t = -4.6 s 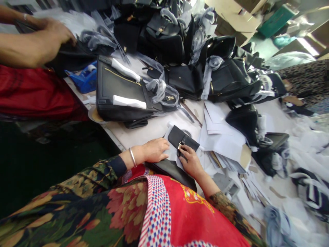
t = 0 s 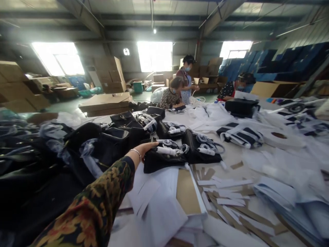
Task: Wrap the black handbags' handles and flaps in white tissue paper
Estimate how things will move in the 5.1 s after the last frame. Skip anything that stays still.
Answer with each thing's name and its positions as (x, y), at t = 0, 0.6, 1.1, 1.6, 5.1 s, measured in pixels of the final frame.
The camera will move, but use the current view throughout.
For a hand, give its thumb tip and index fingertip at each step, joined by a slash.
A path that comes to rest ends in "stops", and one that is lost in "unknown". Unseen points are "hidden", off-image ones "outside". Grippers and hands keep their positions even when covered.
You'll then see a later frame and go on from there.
black flap handbag with gold clasp and white tissue: (164, 155) (165, 157) (160, 160) (159, 155) hidden
left hand: (158, 144)/(154, 150) (151, 150)/(150, 155) (142, 153)/(144, 157) (141, 148)/(143, 152) unknown

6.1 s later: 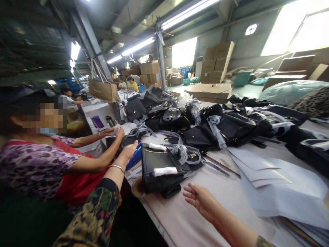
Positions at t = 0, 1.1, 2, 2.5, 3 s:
black handbag with gold zipper and wrapped handles: (163, 165) hidden (226, 239) outside outside
left hand: (138, 140)/(137, 143) (186, 202)/(185, 210) (220, 191)/(219, 189) (222, 206)/(226, 190) (222, 207)/(223, 204)

